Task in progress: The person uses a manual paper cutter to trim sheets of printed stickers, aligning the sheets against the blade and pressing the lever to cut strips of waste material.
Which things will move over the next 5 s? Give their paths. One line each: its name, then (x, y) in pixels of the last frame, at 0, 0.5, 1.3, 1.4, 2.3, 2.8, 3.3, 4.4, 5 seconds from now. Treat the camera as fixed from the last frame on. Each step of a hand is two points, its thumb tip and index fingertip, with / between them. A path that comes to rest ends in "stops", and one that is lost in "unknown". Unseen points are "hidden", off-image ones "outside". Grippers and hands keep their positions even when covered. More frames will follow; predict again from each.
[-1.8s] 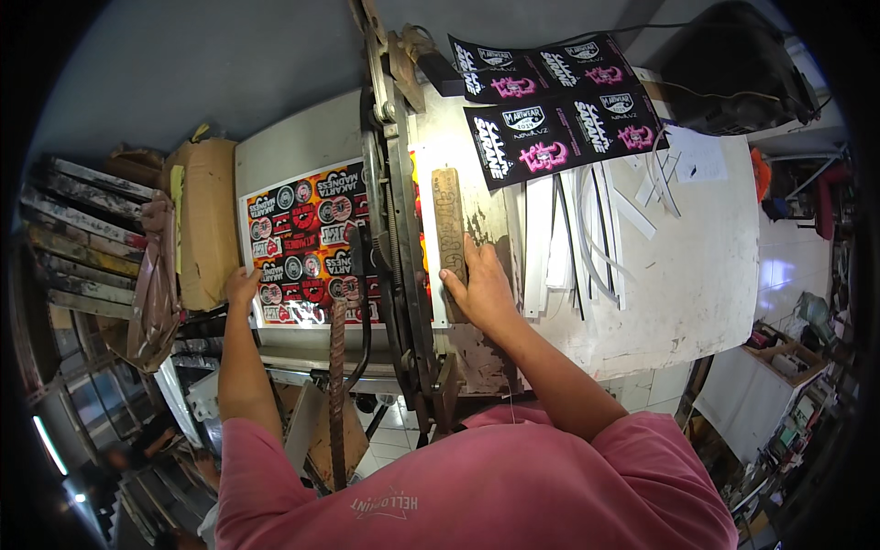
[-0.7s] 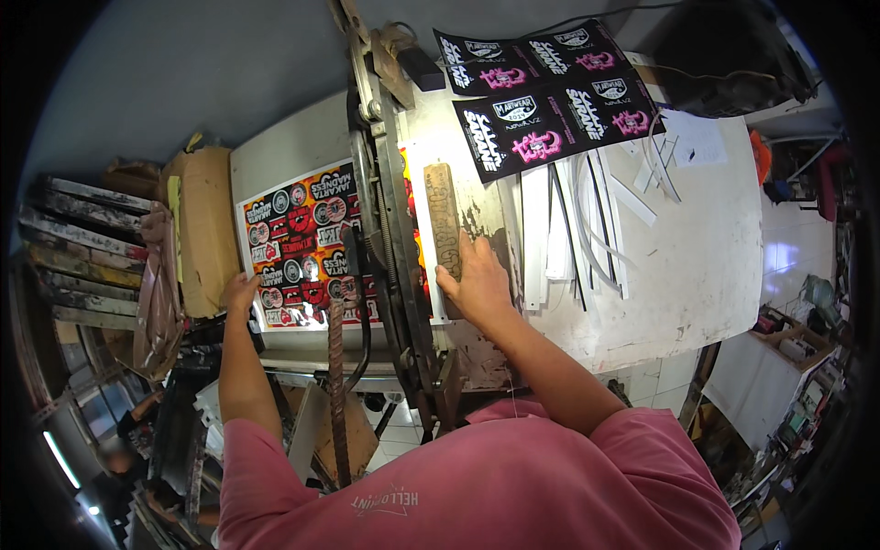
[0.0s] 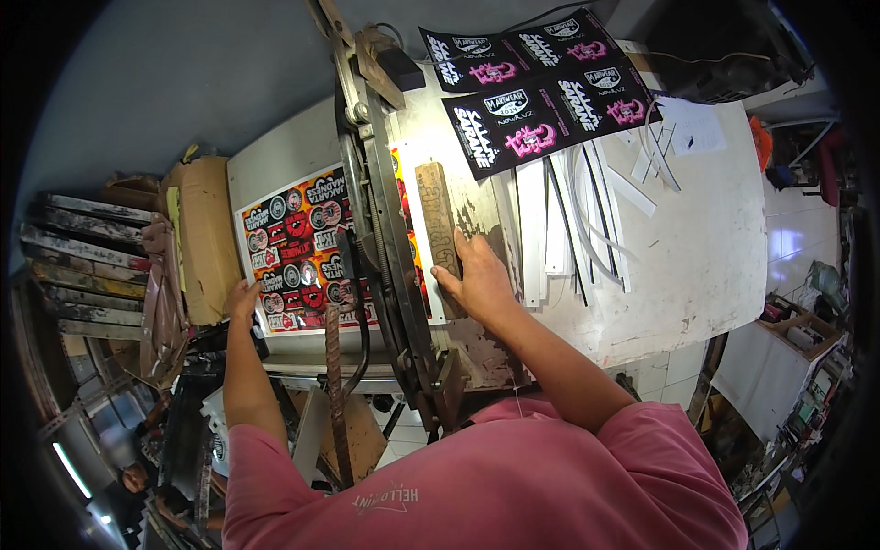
metal cutter lever with black grip: (335, 395) (335, 395) (335, 395) (335, 395) (342, 412) (367, 392) (378, 367) (394, 374) (388, 378)
long wooden block: (439, 236) (441, 233) (448, 231) (458, 230) (458, 229) (457, 230) (459, 230) (462, 224) (467, 224)
left hand: (259, 286)/(258, 283) (257, 282)/(251, 280) (237, 305)/(210, 294) (246, 378)/(231, 371) (383, 540)/(376, 547) (407, 498)/(399, 502) (424, 468)/(414, 469) (390, 455)/(401, 449) (408, 458)/(407, 465)
right hand: (439, 272)/(461, 232) (437, 268)/(458, 229) (442, 262)/(465, 242) (450, 262)/(472, 240) (454, 264)/(474, 227) (453, 263)/(473, 226) (454, 264)/(475, 227) (460, 251)/(478, 216) (462, 252)/(479, 215)

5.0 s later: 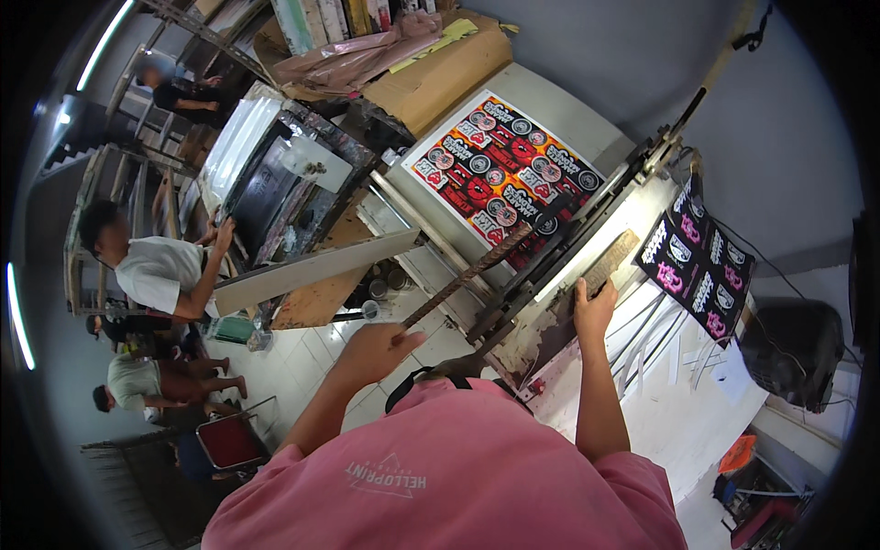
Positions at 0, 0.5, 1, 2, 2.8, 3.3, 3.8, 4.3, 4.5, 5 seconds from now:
metal cutter lever with black grip: (455, 286) (468, 270) (468, 270) (468, 270) (468, 270) (468, 270) (468, 270) (468, 270) (468, 270) (434, 280)
long wooden block: (598, 272) (604, 272) (594, 277) (583, 260) (582, 258) (582, 258) (581, 258) (588, 258) stops
left hand: (422, 342)/(400, 347) (472, 130)/(470, 137) (435, 141)/(425, 138) (426, 138)/(419, 138) (422, 138)/(416, 137) (423, 137)/(416, 133) (422, 138)/(416, 134) (425, 138)/(414, 126) (419, 114)/(399, 111) (406, 361)/(399, 327)
right hand: (581, 280)/(606, 276) (582, 285)/(609, 281) (575, 288)/(605, 285) (564, 272)/(595, 270) (561, 271)/(594, 271) (562, 271)/(592, 270) (561, 271)/(592, 269) (563, 269)/(593, 269) (564, 268)/(588, 274) (570, 271)/(597, 273)

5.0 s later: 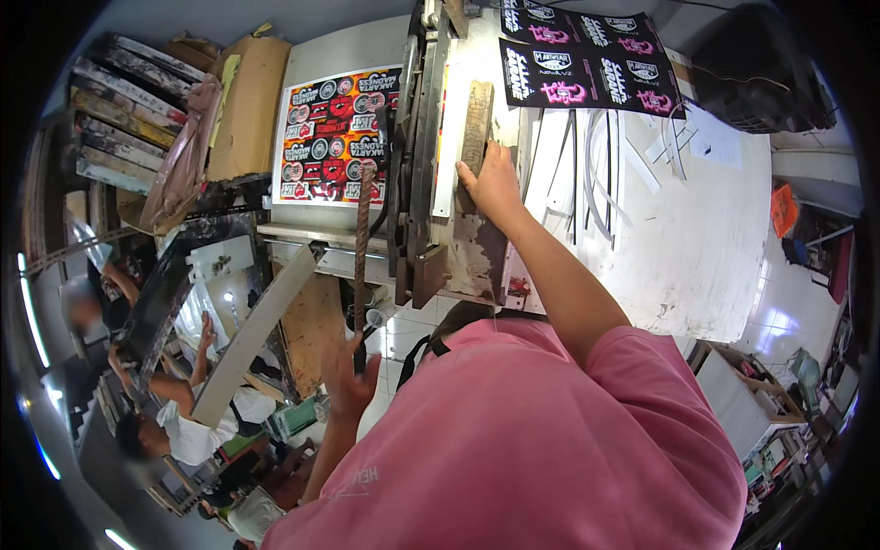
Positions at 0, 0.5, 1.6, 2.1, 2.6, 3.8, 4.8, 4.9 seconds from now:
left hand: (373, 356)/(346, 334) (276, 287)/(278, 269) (273, 159)/(277, 169) (276, 164)/(279, 174) (246, 167)/(251, 173) (390, 358)/(380, 360) stops

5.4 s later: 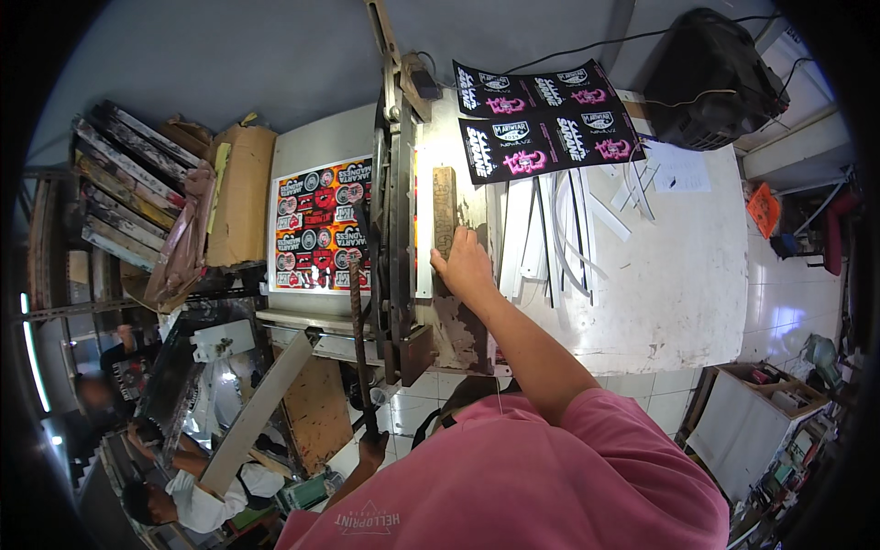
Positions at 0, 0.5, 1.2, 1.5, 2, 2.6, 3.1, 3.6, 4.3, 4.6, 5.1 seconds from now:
red and orange sticker sheet: (326, 227) (326, 227) (326, 227) (326, 227) (326, 227) (326, 227) (338, 220) (343, 219) (351, 215) (346, 217) (343, 215)
metal cutter lever with black grip: (359, 348) (349, 349) (351, 352) (359, 349) (378, 347) (368, 351) (353, 279) stops
long wooden block: (444, 227) (443, 227) (444, 227) (446, 227) (450, 223) (464, 218) (480, 219) stops
left hand: (387, 432)/(380, 436) (383, 441)/(376, 449) (384, 439)/(377, 445) (388, 434)/(382, 442) (395, 432)/(386, 436) (369, 403)/(369, 409) (372, 162)/(386, 167) (364, 153)/(398, 172) (371, 163)/(403, 178) (372, 164)/(398, 174) (371, 168)/(409, 183)
right hand: (435, 253)/(459, 240) (433, 255)/(457, 239) (433, 256)/(458, 240) (435, 255)/(460, 240) (439, 251)/(465, 233) (457, 245)/(480, 229) (468, 248)/(490, 231) (464, 248)/(487, 231) (464, 250)/(485, 240) stops

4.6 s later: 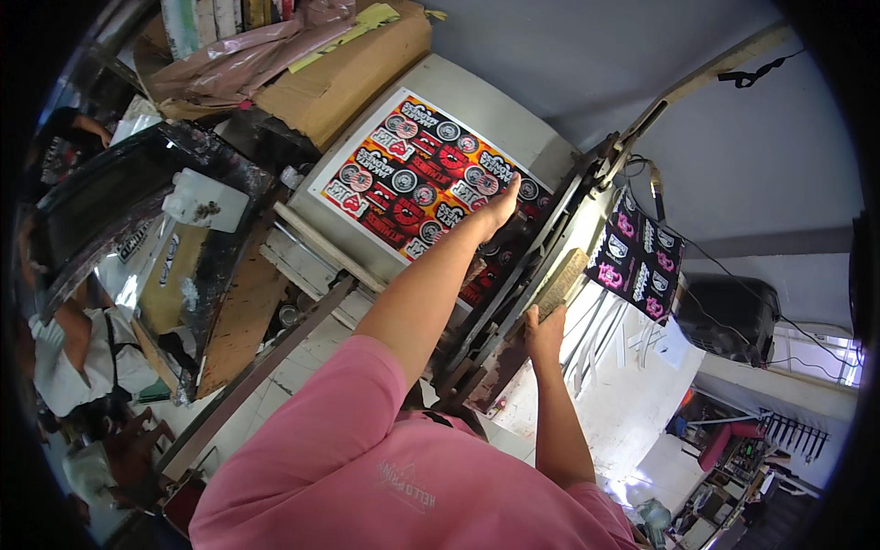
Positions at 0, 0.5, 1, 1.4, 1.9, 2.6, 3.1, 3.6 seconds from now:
metal cutter lever with black grip: (472, 271) (472, 271) (472, 271) (472, 271) (406, 336) (409, 324) (397, 382) (549, 478)
long wooden block: (553, 293) (552, 289) (551, 293) (553, 291) (554, 293) (583, 359) (572, 350) (568, 349)
left hand: (518, 176)/(507, 192) (506, 173)/(505, 204) (514, 169)/(504, 197) (502, 190)/(493, 205) (371, 397)/(350, 368) (348, 416)/(333, 409) (298, 517)/(276, 459) unknown
right hand: (533, 308)/(552, 309) (532, 306)/(549, 307) (531, 307)/(549, 309) (534, 305)/(550, 306) (535, 304)/(552, 307) (564, 363)/(584, 365) (554, 363)/(577, 361) (548, 356)/(568, 356)

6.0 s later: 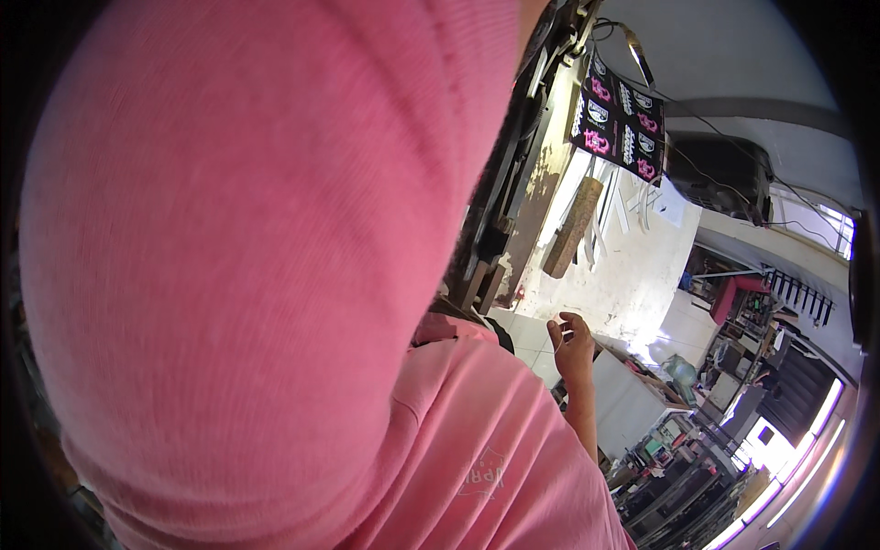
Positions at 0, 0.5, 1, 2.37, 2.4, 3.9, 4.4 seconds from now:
right hand: (550, 324)/(563, 316) (544, 325)/(557, 317) (551, 300)/(561, 288) (550, 300)/(556, 286) (550, 299)/(557, 286) (540, 289)/(545, 278) (539, 285)/(543, 276)

